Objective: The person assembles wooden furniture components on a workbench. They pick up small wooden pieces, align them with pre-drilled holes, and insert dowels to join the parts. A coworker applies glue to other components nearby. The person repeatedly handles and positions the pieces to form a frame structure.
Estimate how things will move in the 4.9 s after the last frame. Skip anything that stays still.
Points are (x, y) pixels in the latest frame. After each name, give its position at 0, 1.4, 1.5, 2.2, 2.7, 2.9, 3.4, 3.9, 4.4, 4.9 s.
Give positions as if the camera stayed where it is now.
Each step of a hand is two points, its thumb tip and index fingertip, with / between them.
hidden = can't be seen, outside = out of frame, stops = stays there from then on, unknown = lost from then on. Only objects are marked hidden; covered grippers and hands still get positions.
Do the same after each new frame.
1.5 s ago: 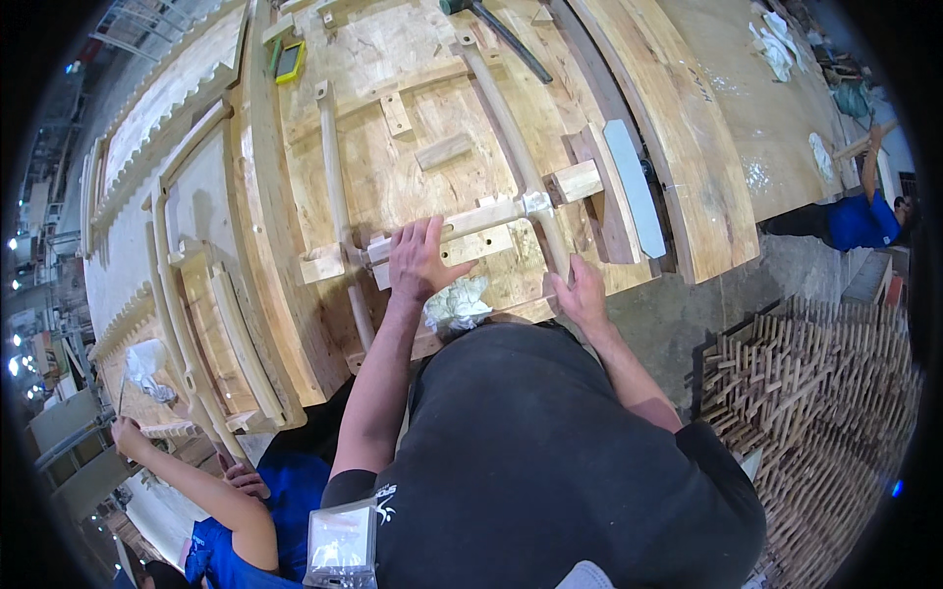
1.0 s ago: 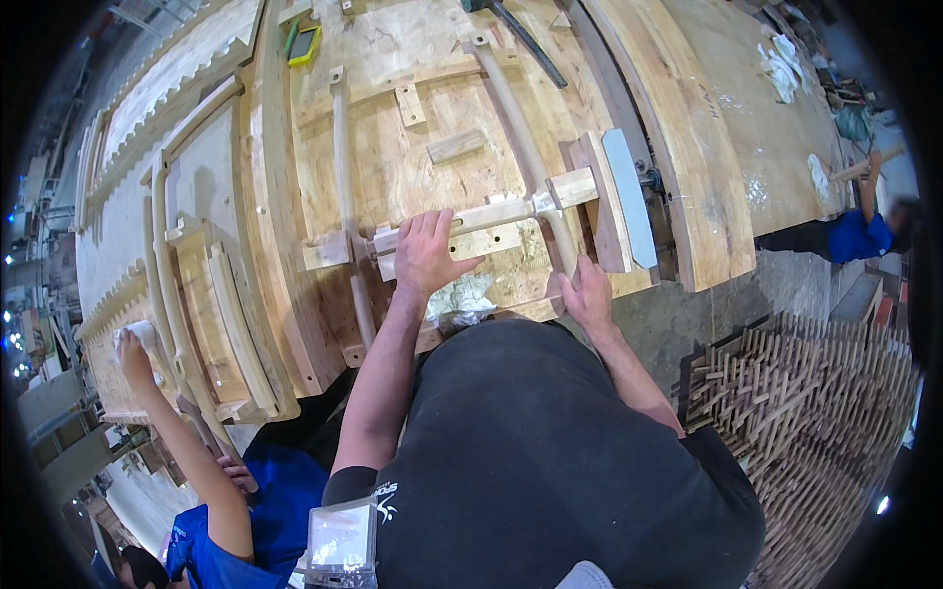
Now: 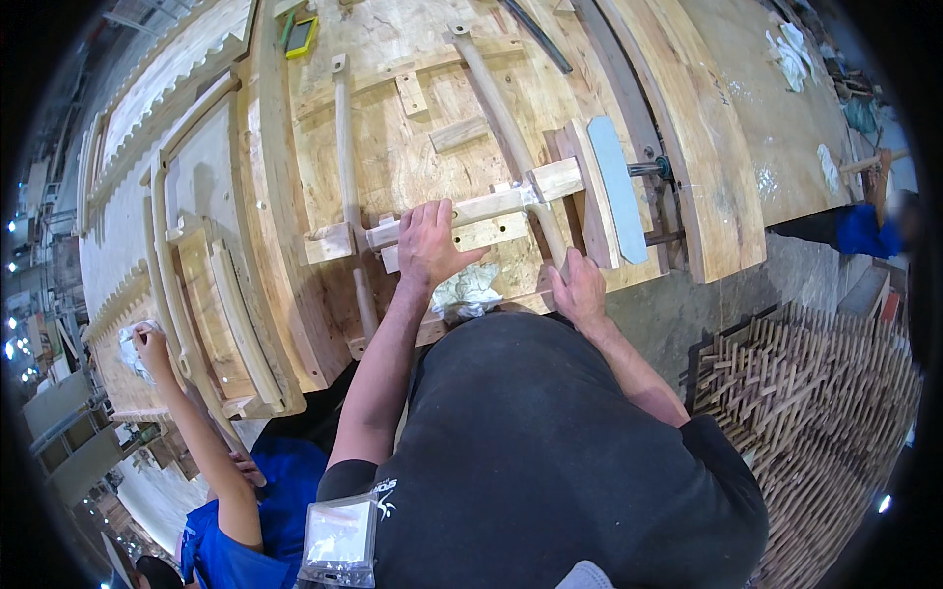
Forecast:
H-shaped wooden frame: (454, 215) (456, 210) (456, 211) (745, 80) (786, 130) (791, 131) (781, 133) stops
short slotted wooden crosspiece: (243, 328) (243, 328) (243, 328) (243, 328) (243, 328) (243, 328) (243, 328) (243, 328) (246, 283) (358, 241)
left hand: (481, 249)/(449, 203) (383, 294)/(378, 299) (384, 294)/(379, 299) (403, 255)/(392, 216) (393, 288)/(388, 271) (401, 294)/(397, 276) (426, 283)/(423, 290) (354, 298)/(344, 304) (279, 291)/(254, 296) (392, 215)/(384, 199)
right hand: (552, 271)/(567, 263) (565, 299)/(571, 288) (568, 295)/(574, 286) (708, 216)/(709, 227) (754, 176)/(755, 182) (754, 180)/(757, 183) (490, 285)/(498, 280) (513, 261)/(524, 257) (503, 270)/(510, 265) (522, 246)/(524, 243)

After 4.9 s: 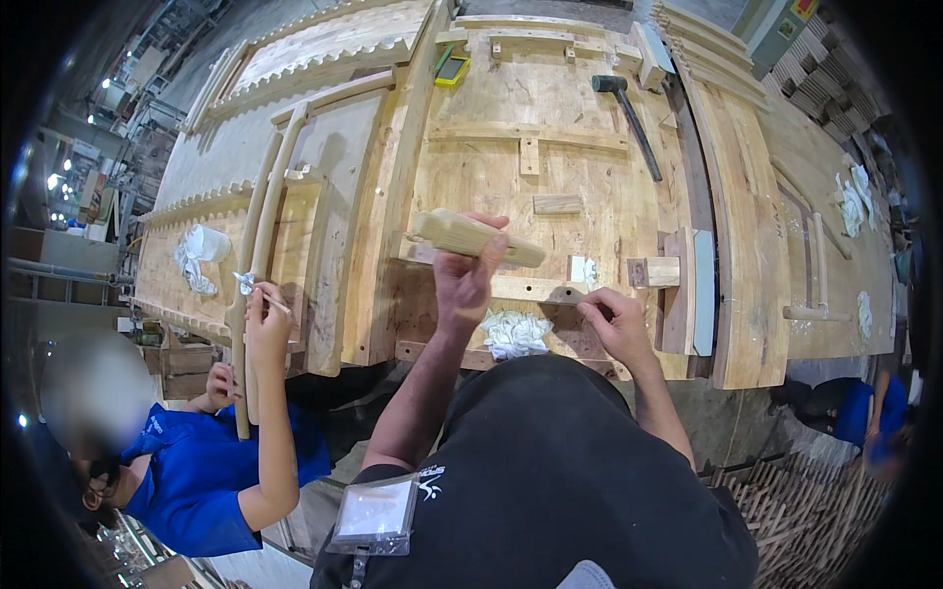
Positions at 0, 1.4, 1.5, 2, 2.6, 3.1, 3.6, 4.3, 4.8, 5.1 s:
short slotted wooden crosspiece: (477, 239) (525, 255) (532, 251) (538, 267) stops
left hand: (500, 237)/(498, 223) (486, 237)/(501, 231) (492, 249)/(502, 246) (506, 312)/(508, 309) (542, 300)/(533, 258) (540, 304)/(535, 260) (539, 305)/(535, 260) (536, 305)/(536, 261) (536, 305)/(536, 261) (515, 301)/(510, 279)
right hand: (582, 308)/(584, 307) (550, 274)/(554, 244) (548, 273)/(550, 244) (554, 268)/(546, 259) (547, 265)/(544, 253) unknown

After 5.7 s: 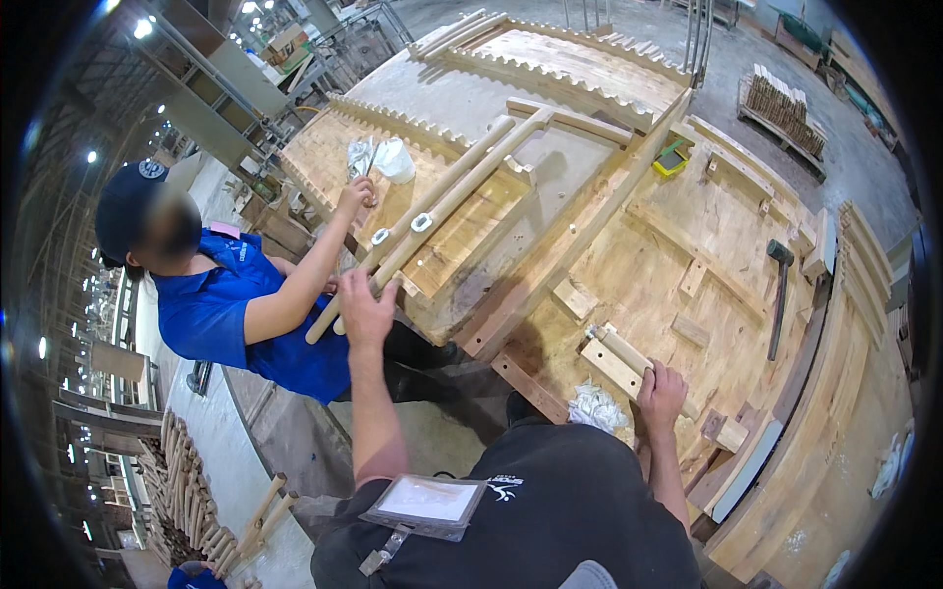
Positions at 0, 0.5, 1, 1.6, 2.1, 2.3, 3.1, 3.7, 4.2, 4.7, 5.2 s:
short slotted wooden crosspiece: (645, 370) (647, 368) (672, 378) (672, 378) (672, 378) (672, 378) (658, 374) (645, 363) stops
long curved wooden leg: (433, 212) (467, 201) (702, 271) (719, 371) (725, 373) (727, 371) (737, 371) (737, 371) (737, 371) (737, 371) (714, 391)
long curved wooden leg: (401, 224) (400, 215) (668, 270) (619, 293) (613, 293) (612, 295) (608, 297) (598, 299) (599, 292) stops
left hand: (393, 285)/(372, 271) (369, 297)/(368, 286) (610, 369)/(609, 358) (578, 350)/(590, 341) (571, 342)/(564, 330) (572, 345)/(565, 352) (562, 353)/(551, 341) (552, 359)/(542, 345) (544, 358)/(540, 346) (581, 373)/(586, 339) (620, 398)/(643, 355)
right hand: (649, 373)/(654, 364) (655, 371)/(661, 358) (631, 339)/(632, 334) (678, 428)/(690, 432) (679, 436)/(693, 440) (680, 442)/(696, 441) (641, 368)/(647, 359) (630, 352)/(629, 350) (620, 348)/(621, 348) (684, 432)/(700, 424) (667, 463)/(690, 459)

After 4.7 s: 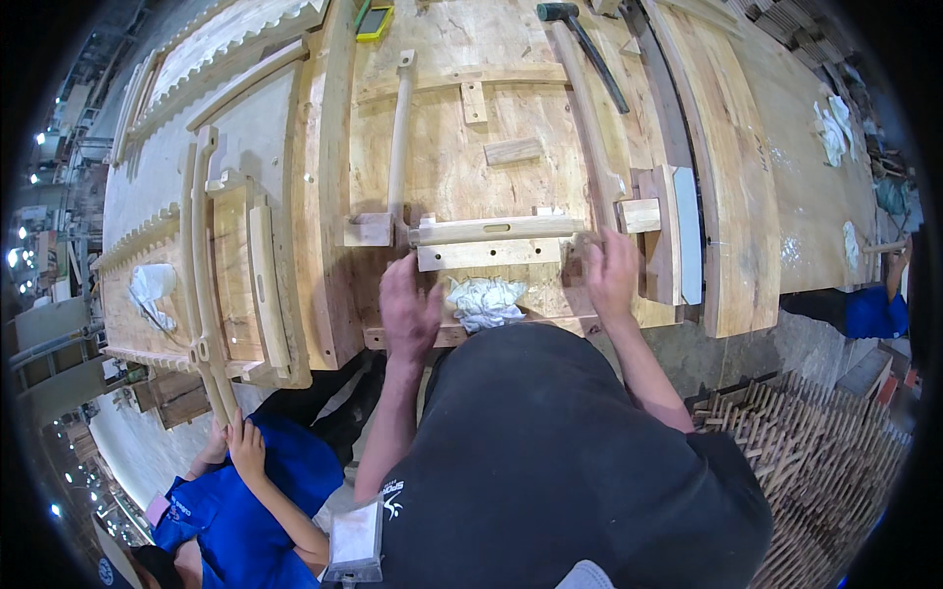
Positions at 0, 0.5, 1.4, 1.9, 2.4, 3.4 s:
long curved wooden leg: (597, 159) (588, 186) (589, 196) (590, 198) (585, 192) (567, 189)
left hand: (440, 285)/(413, 255) (501, 267)/(486, 213) (491, 271)/(482, 217) (501, 266)/(488, 215) (503, 265)/(488, 216) (508, 262)/(483, 216)
right hand: (590, 247)/(601, 228) (602, 280)/(621, 258) (592, 303)/(604, 268) (595, 300)/(610, 268) (596, 297)/(615, 266) (580, 299)/(595, 265)

